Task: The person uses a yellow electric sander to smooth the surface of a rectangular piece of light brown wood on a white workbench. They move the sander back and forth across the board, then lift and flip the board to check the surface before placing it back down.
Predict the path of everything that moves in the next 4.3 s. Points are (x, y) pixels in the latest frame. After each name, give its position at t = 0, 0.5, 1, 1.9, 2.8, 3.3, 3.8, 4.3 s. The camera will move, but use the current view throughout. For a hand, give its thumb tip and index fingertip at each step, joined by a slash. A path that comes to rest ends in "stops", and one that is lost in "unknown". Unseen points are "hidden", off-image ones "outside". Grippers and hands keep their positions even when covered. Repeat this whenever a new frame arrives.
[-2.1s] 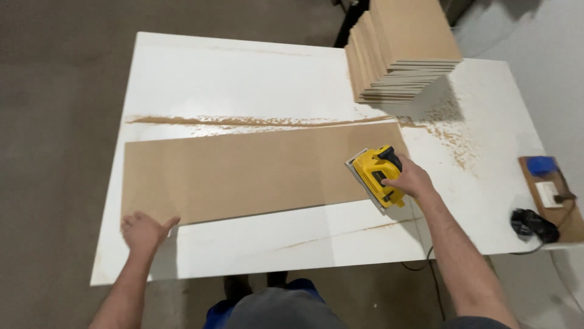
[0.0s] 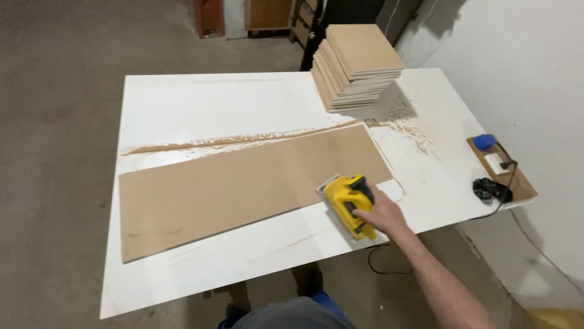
yellow electric sander: (349, 207) (449, 183) stops
long light brown wooden board: (255, 187) (255, 187) (255, 187) (267, 181) (279, 176) (277, 154) (280, 155) (267, 181)
right hand: (347, 214)/(360, 186) (449, 177)/(466, 164) (413, 171)/(418, 170) (380, 161)/(388, 175) unknown

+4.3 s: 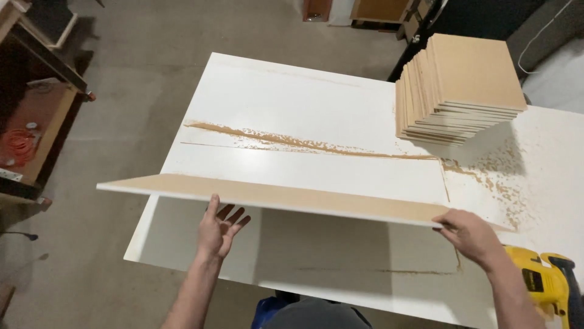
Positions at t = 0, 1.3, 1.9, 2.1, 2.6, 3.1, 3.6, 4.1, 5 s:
long light brown wooden board: (297, 198) outside (306, 303) (306, 268) (308, 175) (300, 211) (297, 230) (298, 207) (300, 157)
left hand: (216, 197)/(220, 200) outside outside (219, 292)/(221, 295) (244, 184)/(242, 191) (219, 228)/(221, 230) (209, 250)/(208, 263) (211, 214)/(204, 217) (339, 209)/(322, 185)
right hand: (436, 232)/(433, 223) outside outside (437, 327)/(436, 324) (422, 212)/(421, 218) (434, 256)/(429, 251) (426, 269)/(416, 270) (385, 222)/(381, 218) (380, 148)/(394, 136)

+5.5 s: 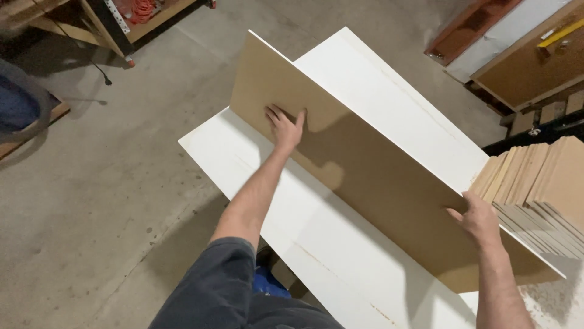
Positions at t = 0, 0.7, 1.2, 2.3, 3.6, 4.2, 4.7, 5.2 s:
long light brown wooden board: (365, 174) (355, 195) (322, 245) (321, 236) (330, 197) (344, 174) (350, 178) (354, 177)
left hand: (304, 112)/(270, 106) (343, 184)/(334, 180) (282, 238)/(282, 239) (185, 160)/(186, 163) (287, 223)/(286, 215) (322, 251)/(321, 226) (326, 250)/(323, 256) (332, 252)/(330, 249)
right hand: (446, 210)/(464, 209) (432, 253)/(433, 249) (357, 316)/(343, 286) (332, 301)/(326, 280) unknown

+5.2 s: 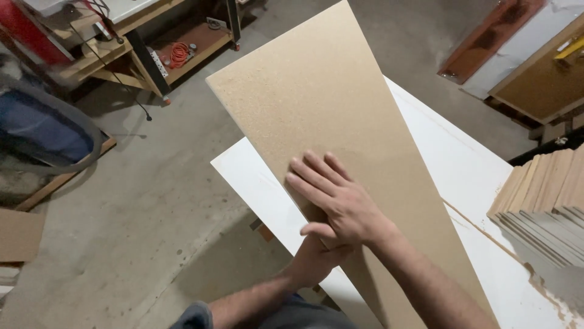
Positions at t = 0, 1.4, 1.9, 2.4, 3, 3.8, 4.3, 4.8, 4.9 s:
long light brown wooden board: (365, 178) (358, 184) (256, 198) outside outside (173, 257) (221, 254) (161, 247) (105, 242)
left hand: (349, 248)/(347, 245) (343, 230)/(334, 247) unknown
right hand: (301, 233)/(288, 175) outside (430, 318)/(415, 321) (266, 268)/(274, 260) outside (389, 249)/(381, 244) (436, 265)/(424, 256) (380, 255)/(384, 244) (348, 242)/(354, 234)

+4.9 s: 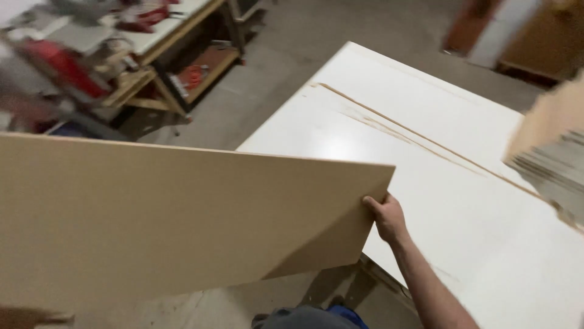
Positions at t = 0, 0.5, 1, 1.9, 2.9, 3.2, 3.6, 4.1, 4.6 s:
long light brown wooden board: (151, 219) outside outside outside outside outside outside outside outside
left hand: outside/(3, 236) outside outside outside outside outside outside outside outside
right hand: (354, 193)/(361, 191) (162, 227)/(173, 222) outside outside outside outside outside outside outside

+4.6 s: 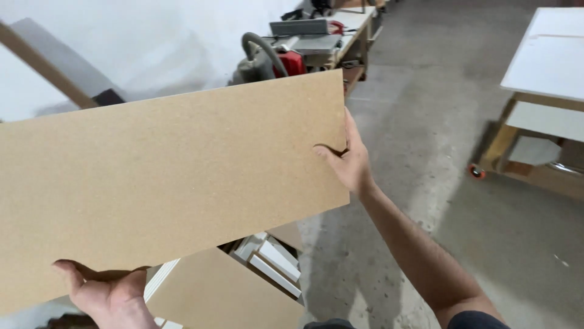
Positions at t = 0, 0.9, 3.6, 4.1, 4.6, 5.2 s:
long light brown wooden board: (146, 183) (159, 192) (441, 85) (534, 102) outside outside
left hand: (55, 258)/(66, 254) (58, 298)/(74, 293) (403, 111)/(395, 110) (486, 93)/(480, 102) (566, 70)/(562, 72) outside/(576, 90)
right hand: (321, 146)/(341, 108) (346, 132)/(339, 126) unknown

